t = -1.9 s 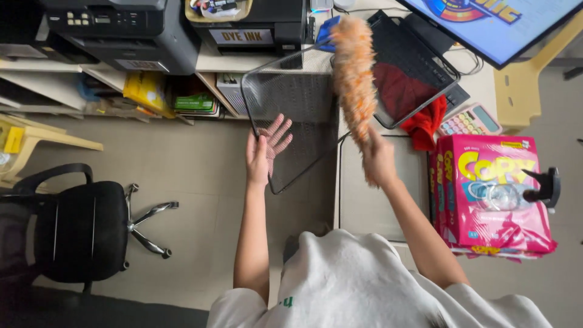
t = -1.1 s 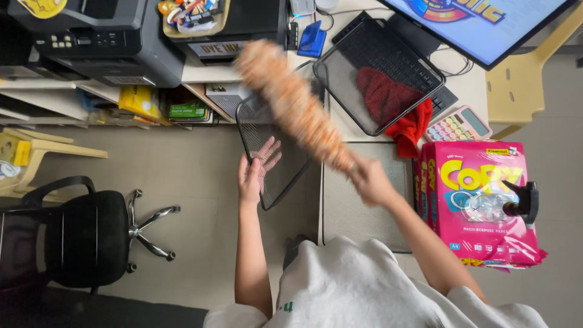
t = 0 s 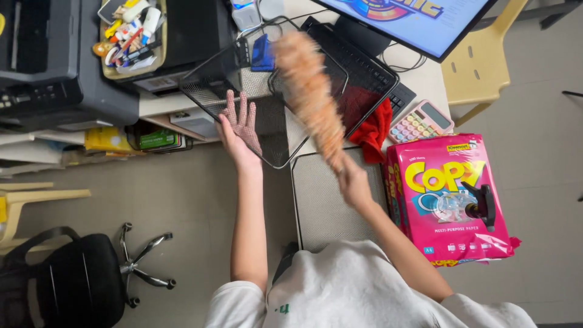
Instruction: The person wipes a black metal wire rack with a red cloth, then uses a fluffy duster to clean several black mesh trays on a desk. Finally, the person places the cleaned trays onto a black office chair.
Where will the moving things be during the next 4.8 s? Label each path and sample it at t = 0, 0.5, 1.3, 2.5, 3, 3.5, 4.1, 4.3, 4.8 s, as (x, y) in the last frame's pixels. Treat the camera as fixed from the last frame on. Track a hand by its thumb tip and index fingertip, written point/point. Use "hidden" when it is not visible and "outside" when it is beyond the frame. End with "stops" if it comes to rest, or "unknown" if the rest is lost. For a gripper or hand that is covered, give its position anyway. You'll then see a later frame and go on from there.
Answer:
orange fluffy duster: (312, 98) (389, 105) (374, 118) (243, 175) (155, 233) (147, 240) (148, 209) (130, 200) (153, 183)
black mesh tray: (264, 91) (317, 73) (319, 81) stops
black mesh tray: (337, 200) (337, 200) (340, 194) (281, 190) (189, 179) (162, 179) (186, 182) (214, 192) (188, 194)
left hand: (219, 116)/(229, 108) (339, 102)/(342, 89) (330, 156)/(333, 145) (230, 195)/(238, 184) (141, 217)/(149, 205) (119, 220)/(125, 206) (133, 213)/(139, 198) (160, 209)/(164, 197) (144, 218)/(143, 207)
right hand: (340, 170)/(338, 150) (379, 158)/(389, 142) (373, 173)/(382, 151) (271, 223)/(267, 207) (214, 269)/(201, 253) (209, 277)/(198, 264) (210, 243)/(194, 228) (183, 250)/(172, 236) (207, 235)/(196, 220)

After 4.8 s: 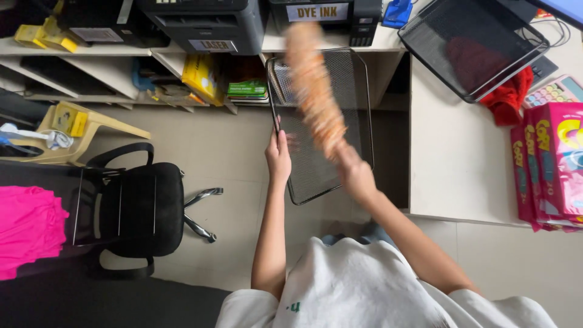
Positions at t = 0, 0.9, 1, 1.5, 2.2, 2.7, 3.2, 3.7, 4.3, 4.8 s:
orange fluffy duster: (315, 94) (315, 163) (347, 134) (365, 125) (393, 53) (409, 59) (294, 155) (368, 100) (377, 94) (396, 107)
black mesh tray: (321, 124) (268, 71) (269, 73) (269, 72) (350, 149) (347, 140) (355, 138) (338, 131) (332, 128) (321, 114)
left hand: (280, 134)/(279, 125) (238, 122)/(224, 108) (242, 123)/(232, 109) (242, 126)/(233, 111) (295, 155)/(299, 140) (295, 142)/(296, 132) (297, 135)/(303, 125) (294, 137)/(300, 123) (300, 143)/(305, 127) (277, 138)/(281, 124)
right hand: (346, 159)/(345, 139) (373, 202)/(362, 189) (389, 185)/(380, 170) (395, 183)/(392, 168) (400, 111)/(416, 93) (395, 123)/(396, 108) (346, 183)/(348, 162) (377, 161)/(377, 139) (381, 155)/(381, 136) (390, 160)/(397, 141)

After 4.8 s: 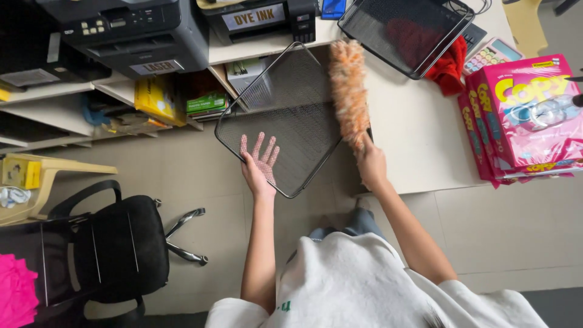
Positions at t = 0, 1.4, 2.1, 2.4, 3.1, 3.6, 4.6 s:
orange fluffy duster: (351, 98) (434, 135) (434, 135) (434, 135) (434, 135) (434, 135) (413, 154)
black mesh tray: (281, 120) (419, 87) (400, 26) (396, 32) (387, 39) (381, 89) (344, 136)
left hand: (241, 152)/(244, 137) (374, 87)/(391, 77) (340, 27)/(335, 23) (338, 48)/(329, 38) (330, 63)/(328, 61) (325, 97)/(322, 91) (301, 134)/(309, 130)
right hand: (358, 150)/(360, 131) (501, 69)/(456, 78) (441, 60)/(451, 45) (432, 61)/(449, 47) (423, 64)/(433, 59) (418, 118)/(427, 113) (417, 186)/(430, 174)

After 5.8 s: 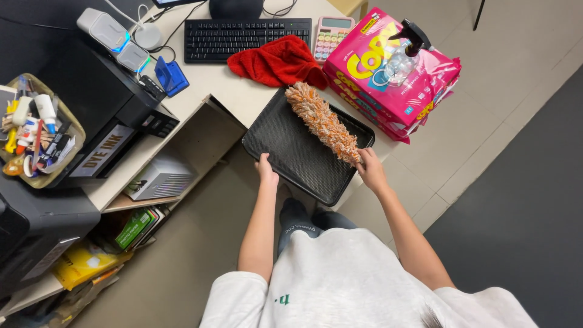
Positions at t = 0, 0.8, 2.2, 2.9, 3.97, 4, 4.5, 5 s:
orange fluffy duster: (324, 126) (317, 110) (352, 95) (356, 91) (356, 91) (356, 91) (348, 76) (375, 72)
black mesh tray: (308, 146) (315, 138) (316, 135) (323, 130) (323, 130) (323, 130) (317, 140) (315, 140)
left hand: (266, 154)/(266, 151) (291, 162)/(275, 155) (305, 169)/(300, 169) (294, 171)/(282, 163) (286, 160)/(284, 154) (286, 160)/(284, 154) (291, 161)/(276, 152) (299, 157)/(287, 146)
right hand: (355, 162)/(357, 150) (354, 152)/(350, 138) (364, 144)/(367, 122) (332, 166)/(325, 144) (341, 139)/(343, 116) (348, 135)/(352, 111) (374, 121)/(372, 100) (390, 115)/(393, 90)

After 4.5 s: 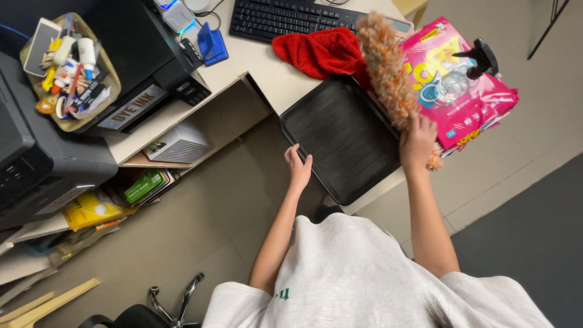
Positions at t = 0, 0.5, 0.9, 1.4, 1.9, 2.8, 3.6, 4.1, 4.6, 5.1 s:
orange fluffy duster: (392, 80) (424, 82) (423, 89) (423, 89) (423, 89) (423, 89) hidden hidden hidden hidden
black mesh tray: (343, 139) (341, 139) (340, 138) (338, 140) (335, 137) (328, 147) (210, 255) outside outside outside
left hand: (312, 155)/(298, 144) (321, 153)/(311, 140) (306, 156)/(292, 144) (306, 161)/(288, 151) (312, 172)/(308, 169) (291, 171)/(295, 171) (173, 318)/(184, 308) outside outside outside
right hand: (408, 131)/(412, 110) (427, 128)/(437, 103) (369, 155)/(367, 138) (373, 178)/(372, 166) (370, 178)/(366, 169) (347, 176)/(340, 163) (233, 203)/(228, 202) (172, 289)/(169, 284) (173, 298)/(179, 294) (206, 314)/(212, 311)

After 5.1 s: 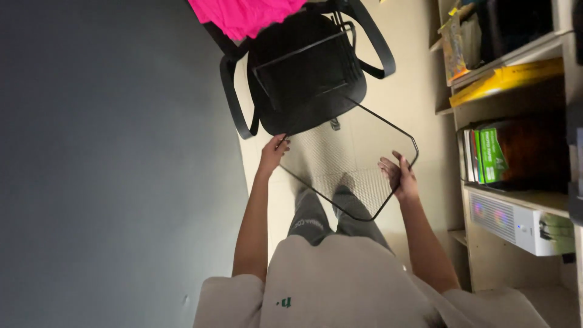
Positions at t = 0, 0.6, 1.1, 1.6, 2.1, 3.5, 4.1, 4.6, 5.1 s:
black mesh tray: (344, 153) (361, 140) (356, 141) (355, 133) (353, 127) (335, 97) (329, 92) (326, 86) (318, 88)
left hand: (285, 141)/(285, 134) (294, 115)/(293, 110) (286, 109)/(287, 107) (285, 108)/(288, 109) (285, 110)/(288, 110) (293, 113)/(288, 106) (291, 115)/(288, 108) (292, 114)/(288, 109) (287, 90)/(271, 76)
right hand: (402, 157)/(391, 152) (409, 170)/(403, 162) (405, 165)/(399, 159) (404, 156)/(397, 151) (402, 153)/(396, 147) (382, 122)/(373, 123) (376, 115)/(367, 117) (374, 112)/(365, 114) (368, 115)/(358, 113)

